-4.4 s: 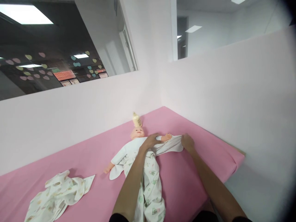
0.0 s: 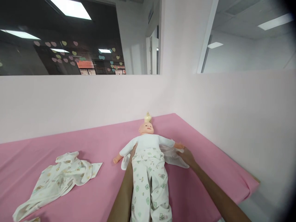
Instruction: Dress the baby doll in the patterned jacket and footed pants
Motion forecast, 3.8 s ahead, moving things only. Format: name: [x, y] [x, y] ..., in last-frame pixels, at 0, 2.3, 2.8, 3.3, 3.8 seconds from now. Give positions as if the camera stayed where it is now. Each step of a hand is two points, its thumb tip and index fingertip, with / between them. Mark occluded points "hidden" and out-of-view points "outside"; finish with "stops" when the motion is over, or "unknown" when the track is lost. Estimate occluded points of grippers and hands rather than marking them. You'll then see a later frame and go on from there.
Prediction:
white jacket with green print: [173, 157] [198, 147] stops
white pants with green print: [150, 184] [150, 184] [150, 184] [151, 196] [155, 200]
right hand: [178, 151]/[180, 148] [162, 158]/[162, 163] [171, 174]/[167, 170] [147, 159]/[150, 155] [147, 162]/[151, 156]

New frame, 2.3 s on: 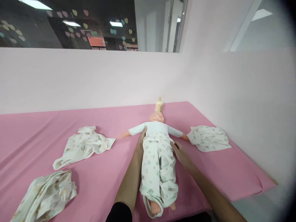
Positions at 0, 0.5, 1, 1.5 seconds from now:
white pants with green print: [159, 170] [159, 170] [159, 173] [163, 177]
right hand: [172, 142]/[171, 147] [179, 158]/[175, 154] [156, 141]/[159, 138] [156, 144]/[160, 140]

